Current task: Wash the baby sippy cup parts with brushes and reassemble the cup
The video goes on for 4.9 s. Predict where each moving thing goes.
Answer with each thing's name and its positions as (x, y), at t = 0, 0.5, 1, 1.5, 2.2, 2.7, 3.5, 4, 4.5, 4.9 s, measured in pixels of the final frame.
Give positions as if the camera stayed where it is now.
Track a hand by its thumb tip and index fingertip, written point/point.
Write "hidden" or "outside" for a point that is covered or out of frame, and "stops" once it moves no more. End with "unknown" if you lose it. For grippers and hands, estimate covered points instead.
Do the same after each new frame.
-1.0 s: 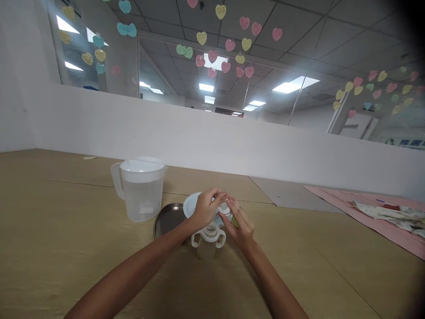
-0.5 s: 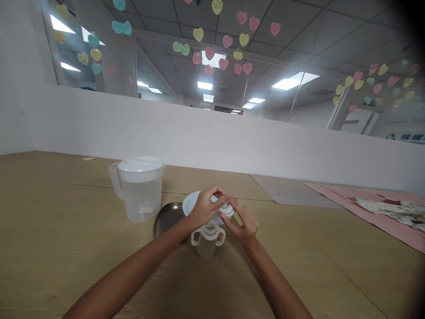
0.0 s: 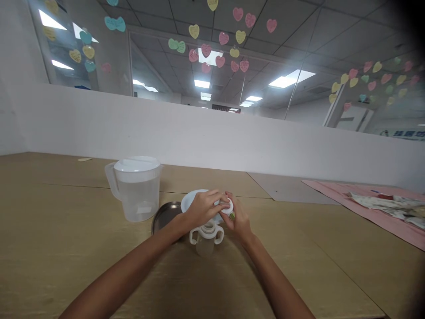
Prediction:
translucent lidded pitcher: (139, 189) (139, 189) hidden hidden (166, 172) (166, 170) (153, 172) (147, 180) (142, 187) (142, 187)
left hand: (228, 203)/(228, 203) (194, 204)/(199, 197) unknown
right hand: (222, 212)/(226, 196) (218, 211)/(224, 202) (216, 214)/(220, 214) (217, 213)/(219, 208) (218, 213)/(221, 205) (218, 213)/(221, 206) (218, 213)/(220, 208) (219, 211)/(220, 205) (235, 216)/(233, 216) (240, 211)/(236, 210)

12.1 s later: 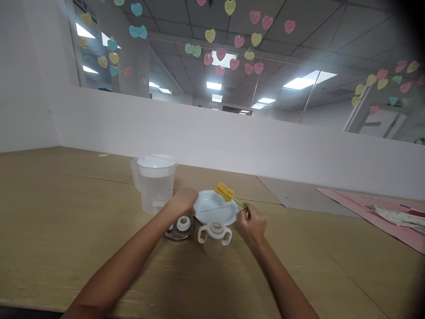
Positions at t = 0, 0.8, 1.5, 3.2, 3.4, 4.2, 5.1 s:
clear sippy cup with white handles: (214, 239) (217, 197) (208, 196) (216, 242) stops
straw with white weighted ball: (173, 224) (173, 224) hidden hidden (173, 221) (218, 198) hidden
yellow sponge brush with green handle: (234, 199) (258, 187) (229, 203) (240, 221) stops
thin wire straw brush: (218, 207) hidden hidden (208, 197) (205, 201) (241, 175) (228, 177)
right hand: (246, 210)/(243, 206) (260, 203)/(255, 198) (240, 208)/(240, 206) (216, 189)/(215, 189) (209, 194)/(209, 199) (234, 164)/(231, 186) (236, 162)/(232, 181)

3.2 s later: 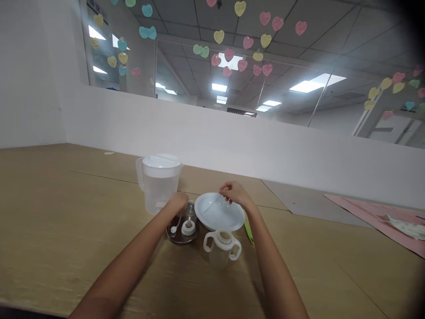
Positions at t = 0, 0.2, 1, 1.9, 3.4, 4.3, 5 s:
clear silicone nipple: hidden hidden (221, 187) (226, 184) (231, 183) (220, 183) (235, 199)
straw with white weighted ball: hidden (176, 224) (225, 203) hidden (219, 192) (213, 199) (230, 221)
thin wire straw brush: (214, 201) (210, 205) (252, 181) (239, 182) (253, 178) (226, 210) (226, 210)
right hand: (221, 192)/(220, 192) (213, 198)/(214, 202) (244, 167)/(239, 191) (246, 166)/(241, 186) (302, 165)/(275, 169) (238, 193)/(235, 189) (230, 205)/(230, 200)

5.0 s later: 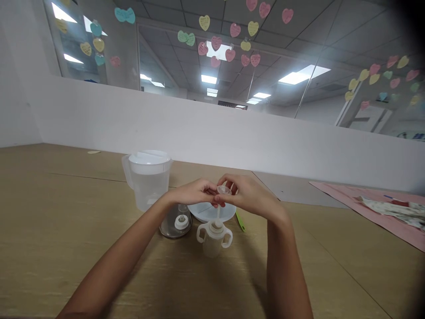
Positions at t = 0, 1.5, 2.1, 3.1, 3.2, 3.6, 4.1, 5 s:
white screw collar ring: (181, 222) (221, 178) (217, 224) (213, 223) stops
clear silicone nipple: (224, 191) (220, 176) (220, 219) (215, 215) stops
clear dome cap: (183, 208) (183, 208) (183, 208) (183, 208) (183, 208) (183, 208) (183, 208) (183, 186)
left hand: (223, 202)/(226, 205) (224, 189)/(220, 190) (216, 243)/(215, 216) (212, 236)/(207, 217) (212, 236)/(211, 217) (209, 236)/(209, 211) (207, 238)/(206, 209) (183, 194)/(175, 182)
right hand: (219, 197)/(219, 192) (220, 175)/(214, 171) (210, 227)/(212, 216) (220, 224)/(223, 214) (215, 225)/(220, 209) (219, 219)/(218, 207) (206, 223)/(212, 217) (204, 229)/(213, 210)

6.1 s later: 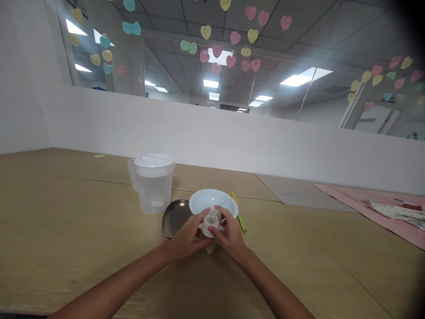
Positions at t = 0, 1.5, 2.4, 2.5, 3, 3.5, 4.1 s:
white screw collar ring: (211, 225) (212, 227) (228, 182) (224, 176) (231, 168) (215, 174) (217, 180)
clear silicone nipple: (212, 219) (214, 219) (232, 176) (229, 170) (232, 164) (218, 171) (223, 177)
straw with white weighted ball: hidden hidden (220, 205) (219, 198) (212, 191) hidden hidden
clear dome cap: (213, 217) (216, 209) hidden hidden hidden hidden hidden
left hand: (210, 239)/(209, 210) (215, 243)/(204, 202) (216, 230)/(209, 193) (214, 197)/(213, 180) (208, 194)/(206, 200) (218, 185)/(216, 165) (219, 188)/(224, 171)
right hand: (211, 229)/(214, 208) (224, 215)/(220, 202) (226, 191)/(227, 176) (222, 185)/(225, 169) (222, 170)/(228, 163) (211, 178)/(213, 169) (229, 166)/(225, 174)

